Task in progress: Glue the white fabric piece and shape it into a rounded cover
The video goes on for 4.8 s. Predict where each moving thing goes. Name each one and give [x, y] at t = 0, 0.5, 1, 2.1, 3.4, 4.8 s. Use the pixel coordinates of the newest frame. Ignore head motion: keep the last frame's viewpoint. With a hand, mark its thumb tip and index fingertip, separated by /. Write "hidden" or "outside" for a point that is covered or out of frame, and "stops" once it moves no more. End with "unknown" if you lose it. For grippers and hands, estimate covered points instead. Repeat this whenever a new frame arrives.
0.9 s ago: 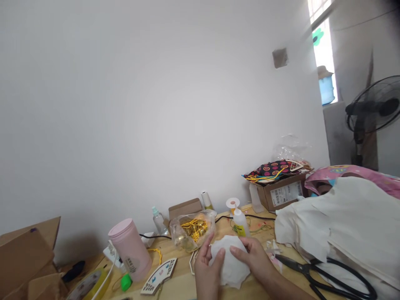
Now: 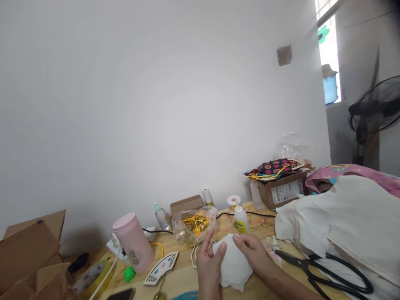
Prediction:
left hand: [226, 241]/[211, 230] [224, 242]/[214, 229] [225, 241]/[216, 230] [224, 242]/[215, 230] [221, 241]/[213, 231] [225, 242]/[231, 245]
right hand: [232, 235]/[235, 252] [228, 246]/[229, 255] [231, 240]/[235, 252] [230, 240]/[229, 251] [229, 240]/[229, 247] [229, 244]/[233, 250]

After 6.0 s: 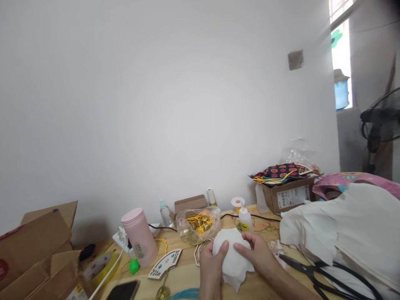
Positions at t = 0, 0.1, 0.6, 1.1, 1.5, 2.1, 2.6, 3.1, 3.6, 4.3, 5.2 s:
white fabric piece: [233, 256] [231, 257] [235, 252] [240, 260] [235, 250] [232, 253] [238, 262] [239, 266] [246, 267] [233, 255] [234, 257]
left hand: [226, 240]/[227, 239] [226, 240]/[226, 238] [230, 242]/[226, 235] [236, 247]/[231, 241] [230, 242]/[226, 236] [230, 243]/[224, 236] [228, 241]/[234, 242] [227, 240]/[234, 247] [234, 245]/[240, 244] [220, 237]/[225, 235] [228, 243]/[229, 239]
right hand: [233, 244]/[234, 245] [232, 249]/[233, 247] [235, 240]/[235, 244] [239, 231]/[241, 249] [242, 227]/[239, 243] [234, 243]/[237, 250] [234, 241]/[241, 252] [234, 239]/[243, 254] [236, 234]/[243, 249] [234, 244]/[234, 251] [233, 248]/[232, 245]

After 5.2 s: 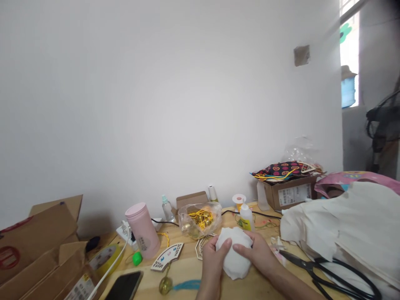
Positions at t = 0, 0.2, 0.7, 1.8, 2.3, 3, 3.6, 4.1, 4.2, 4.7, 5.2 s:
white fabric piece: [235, 252] [235, 252] [234, 246] [239, 261] [238, 260] [240, 252] [234, 249] [237, 252] [239, 251] [242, 256] [242, 249]
left hand: [229, 238]/[230, 234] [225, 235]/[229, 233] [226, 236]/[230, 232] [232, 240]/[234, 240] [232, 239]/[232, 240] [227, 236]/[232, 234] [227, 237]/[230, 233] [230, 239]/[233, 237] [236, 245]/[235, 236] [236, 243]/[236, 242] [233, 240]/[236, 235]
right hand: [234, 243]/[233, 240] [235, 239]/[233, 239] [236, 240]/[234, 238] [236, 235]/[242, 250] [234, 242]/[236, 248] [239, 234]/[237, 235] [237, 237]/[233, 237] [237, 235]/[235, 238] [237, 235]/[238, 235] [237, 235]/[245, 246] [242, 227]/[245, 239]

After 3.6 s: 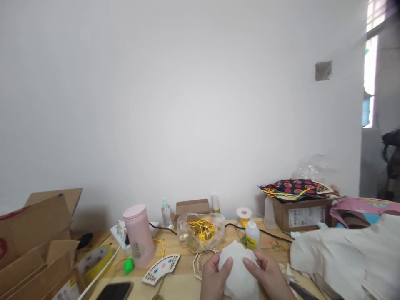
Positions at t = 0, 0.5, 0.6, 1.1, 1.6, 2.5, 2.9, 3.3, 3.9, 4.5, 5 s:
white fabric piece: [239, 272] [242, 275] [244, 274] [248, 281] [247, 273] [242, 262] [240, 264] [241, 280] [241, 278] [242, 282] [238, 275]
left hand: [232, 256]/[235, 252] [235, 259]/[238, 256] [241, 268]/[239, 255] [242, 265]/[241, 263] [239, 262]/[241, 254] [232, 253]/[235, 253] [227, 249]/[232, 249] [230, 253]/[235, 251] [226, 250]/[232, 249] [227, 251]/[234, 251] [233, 256]/[233, 252]
right hand: [243, 258]/[237, 257] [243, 255]/[240, 258] [243, 255]/[243, 255] [243, 255]/[251, 269] [249, 247]/[251, 260] [243, 254]/[243, 256] [244, 255]/[243, 262] [242, 259]/[246, 275] [239, 266]/[240, 275] [243, 257]/[243, 267] [242, 263]/[243, 259]

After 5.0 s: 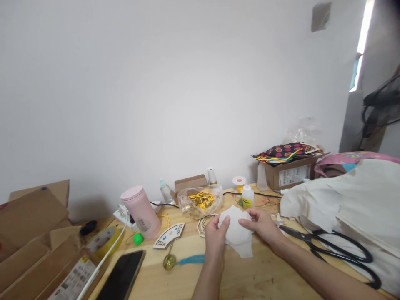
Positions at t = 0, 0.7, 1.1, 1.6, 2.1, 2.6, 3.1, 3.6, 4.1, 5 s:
white fabric piece: [236, 229] [241, 229] [240, 232] [242, 230] [241, 233] [242, 234] [240, 228] [243, 239] [237, 226] [236, 220]
left hand: [231, 216]/[231, 213] [234, 217]/[237, 217] [238, 223]/[235, 219] [232, 215]/[237, 215] [237, 221]/[232, 214] [231, 215]/[234, 215] [233, 216]/[229, 212] [233, 216]/[235, 219] [231, 216]/[230, 213] [227, 213]/[229, 212]
right hand: [239, 219]/[240, 217] [240, 215]/[240, 212] [238, 224]/[238, 216] [241, 212]/[242, 220] [239, 222]/[241, 218] [239, 218]/[243, 220] [240, 212]/[244, 218] [239, 216]/[243, 221] [238, 218]/[238, 220] [243, 208]/[245, 224]

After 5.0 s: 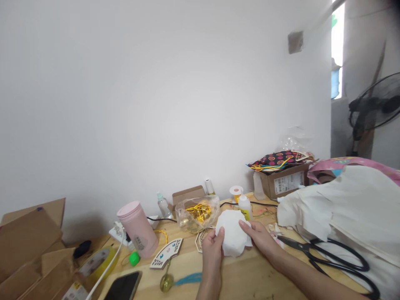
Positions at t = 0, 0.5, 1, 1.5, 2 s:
right hand: [239, 220]/[243, 237] [236, 234]/[235, 233] [235, 233]/[236, 234] [236, 235]/[235, 234] [239, 225]/[240, 229]

